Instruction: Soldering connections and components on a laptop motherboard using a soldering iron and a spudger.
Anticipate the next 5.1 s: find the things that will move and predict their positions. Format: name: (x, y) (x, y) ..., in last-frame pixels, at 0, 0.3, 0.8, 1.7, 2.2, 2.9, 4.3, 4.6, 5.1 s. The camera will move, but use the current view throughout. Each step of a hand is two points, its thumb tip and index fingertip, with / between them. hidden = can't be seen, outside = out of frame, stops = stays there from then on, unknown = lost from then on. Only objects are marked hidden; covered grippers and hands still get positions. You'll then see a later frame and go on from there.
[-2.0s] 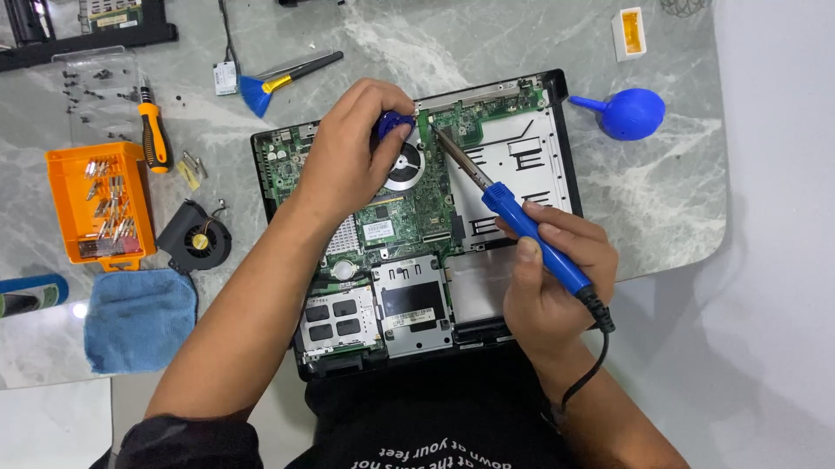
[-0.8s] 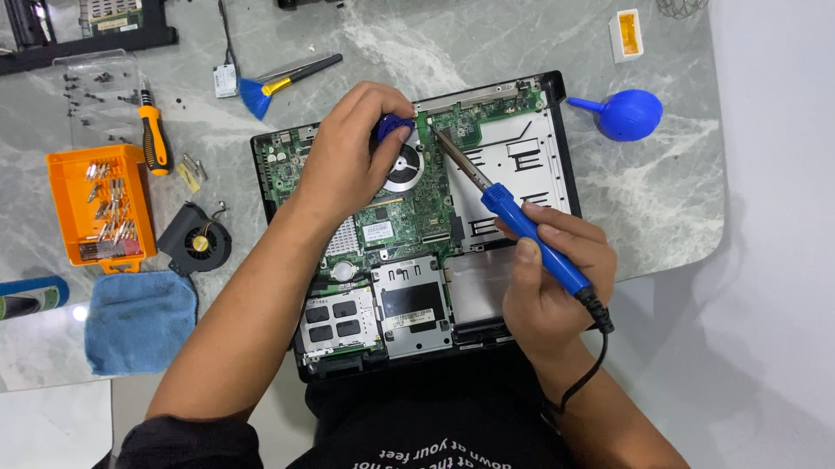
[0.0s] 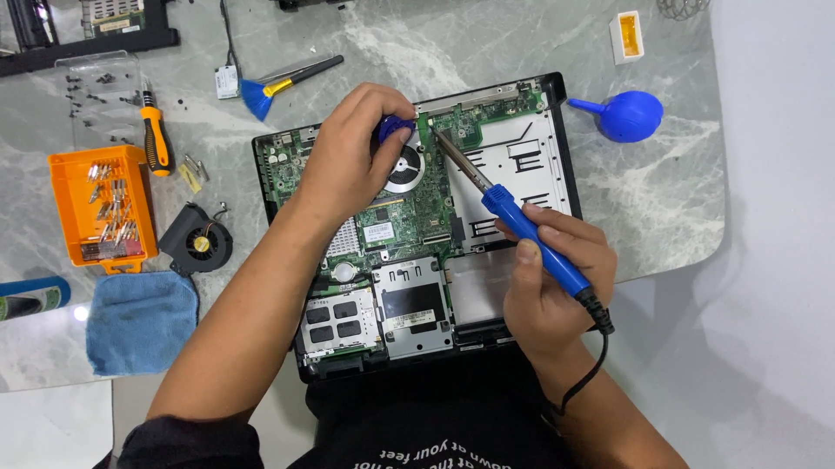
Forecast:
blue-handled soldering iron: (514, 218) (514, 217) (517, 219) (513, 218) (513, 217) (528, 214) (592, 83) (575, 84) (558, 94)
small blue spool of solder wire: (394, 129) (393, 130) (394, 129) (393, 130) (395, 130) (392, 129) (365, 133) (365, 135) (359, 133)
left hand: (404, 129)/(409, 117) (404, 128)/(409, 117) (404, 128)/(409, 119) (403, 129)/(408, 118) (404, 130)/(409, 119) (403, 129)/(408, 119) (377, 126)/(368, 124) (374, 130)/(368, 123) (367, 132)/(360, 126)
right hand: (525, 244)/(550, 232) (525, 244)/(549, 232) (530, 246)/(554, 234) (523, 244)/(548, 232) (522, 244)/(547, 232) (550, 242)/(573, 233) (649, 43)/(625, 71) (632, 48)/(596, 85) (607, 57)/(586, 83)

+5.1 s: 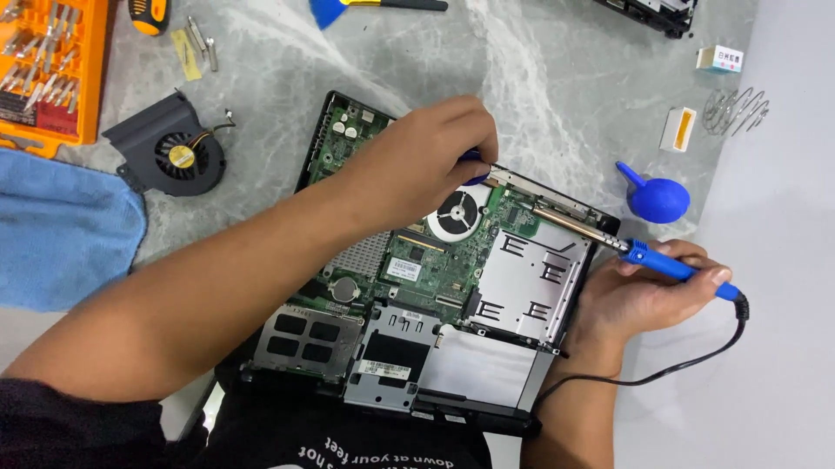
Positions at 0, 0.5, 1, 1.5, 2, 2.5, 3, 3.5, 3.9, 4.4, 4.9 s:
blue-handled soldering iron: (652, 259) (645, 256) (641, 255) (642, 254) (642, 255) (644, 257) (643, 255) (648, 257) (644, 257) (648, 258) (676, 266)
right hand: (724, 275)/(679, 269) (723, 276)/(666, 263) (718, 274)/(671, 262) (715, 272)/(674, 261) (717, 272)/(672, 263) (718, 273)/(675, 264) (715, 271)/(678, 263) (721, 275)/(677, 264) (719, 274)/(677, 263) (723, 275)/(678, 264) (745, 286)/(695, 288)

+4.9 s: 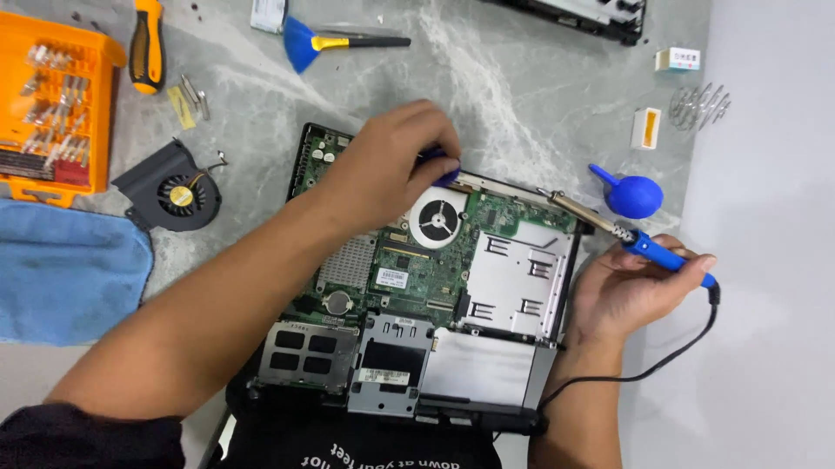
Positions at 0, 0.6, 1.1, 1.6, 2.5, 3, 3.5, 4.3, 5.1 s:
blue-handled soldering iron: (648, 248) (660, 303) (668, 312) (624, 300) (581, 305) (577, 303) (591, 308) (589, 308) (658, 265)
small blue spool of solder wire: (440, 165) (469, 188) (326, 276) (306, 251) (311, 256) (310, 256) (312, 258) (311, 258) (322, 257)
left hand: (453, 164)/(450, 160) (479, 180)/(478, 175) (314, 263)/(301, 266) (297, 245)/(277, 248) (302, 251)/(285, 253) (303, 250)/(285, 254) (303, 253)/(288, 256) (300, 252)/(285, 255) (311, 251)/(300, 257)
right hand: (713, 257)/(670, 266) (707, 342)/(674, 330) (710, 351)/(713, 334) (674, 332)/(666, 323) (609, 328)/(620, 331) (606, 318)/(610, 326) (613, 334)/(625, 325) (607, 330)/(618, 327) (721, 279)/(692, 273)

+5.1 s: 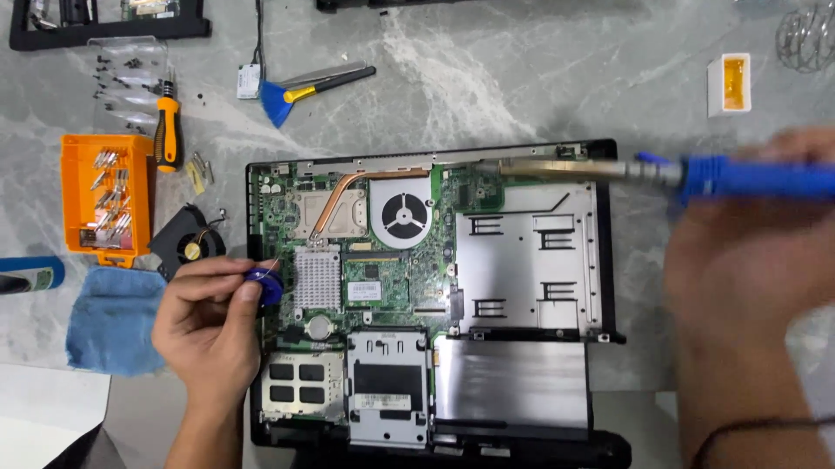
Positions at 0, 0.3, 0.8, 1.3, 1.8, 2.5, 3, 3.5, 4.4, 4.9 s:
blue-handled soldering iron: (718, 179) (637, 147) (619, 157) (616, 156) (615, 157) (613, 160) (627, 156) (655, 212) (614, 209) (611, 211)
right hand: outside/(792, 172) (766, 104)/(711, 123) (734, 129)/(688, 140) (728, 132)/(681, 151) (730, 133)/(678, 151) (725, 135)/(680, 150) (739, 136)/(686, 155) (760, 247)/(709, 237) (716, 197)/(684, 222) (712, 206)/(691, 216)

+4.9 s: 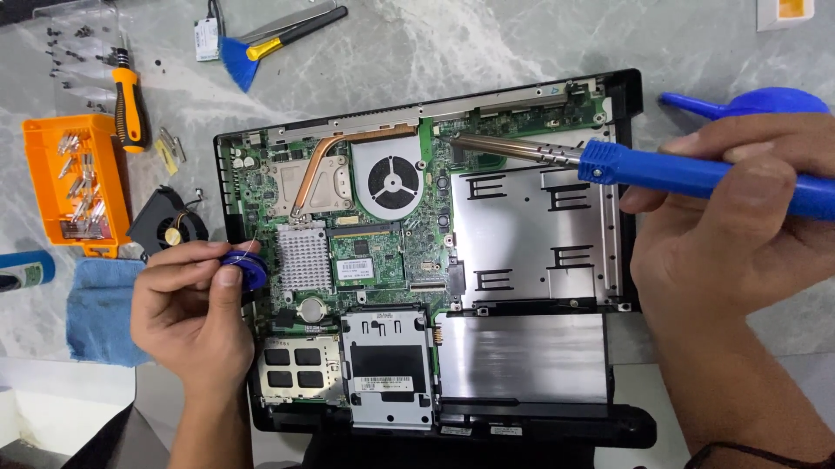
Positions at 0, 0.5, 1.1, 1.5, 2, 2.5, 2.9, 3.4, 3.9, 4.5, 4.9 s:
blue-handled soldering iron: (634, 167) (632, 177) (630, 184) (628, 185) (628, 187) (628, 186) (628, 186) (626, 186) (626, 181) (631, 180) (634, 181)
right hand: (774, 151)/(739, 165) (751, 194)/(752, 175) (754, 203)/(755, 175) (749, 207)/(751, 179) (743, 212)/(748, 181) (756, 187)/(748, 181) (741, 200)/(750, 177) (744, 210)/(745, 177) (743, 193)/(744, 171) (754, 193)/(749, 172) (761, 168)/(751, 177)

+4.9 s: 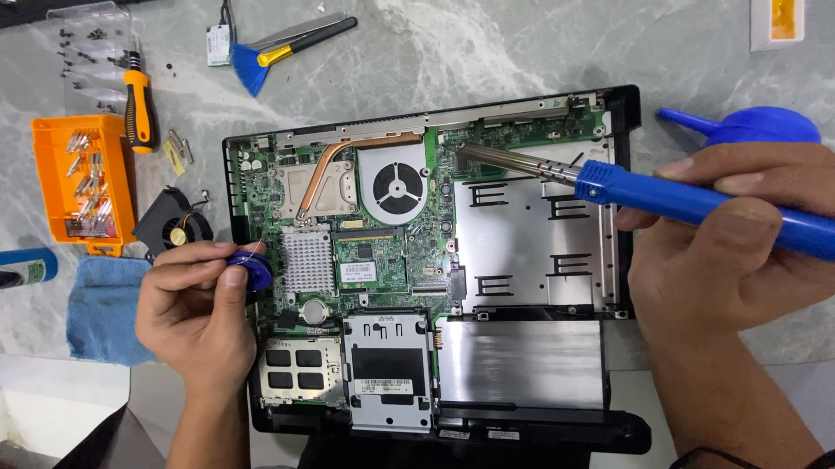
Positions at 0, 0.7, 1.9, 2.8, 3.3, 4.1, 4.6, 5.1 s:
blue-handled soldering iron: (633, 190) (634, 189) (639, 184) (637, 186) (647, 187) (684, 168) (669, 185) (651, 187)
small blue spool of solder wire: (249, 271) (249, 271) (249, 271) (248, 270) (249, 270) (213, 288) (322, 176) (356, 164)
left hand: (234, 267)/(216, 277) (233, 267)/(213, 277) (235, 267)/(215, 277) (235, 267)/(215, 275) (234, 267)/(214, 277) (219, 282)/(204, 277) (349, 173)/(336, 172) (373, 158)/(362, 156)
right hand: (752, 180)/(743, 189) (753, 182)/(746, 187) (763, 189)/(749, 175) (769, 180)/(747, 179) (793, 187)/(755, 185) outside/(808, 174) (793, 210)/(761, 194) (764, 211)/(741, 192)

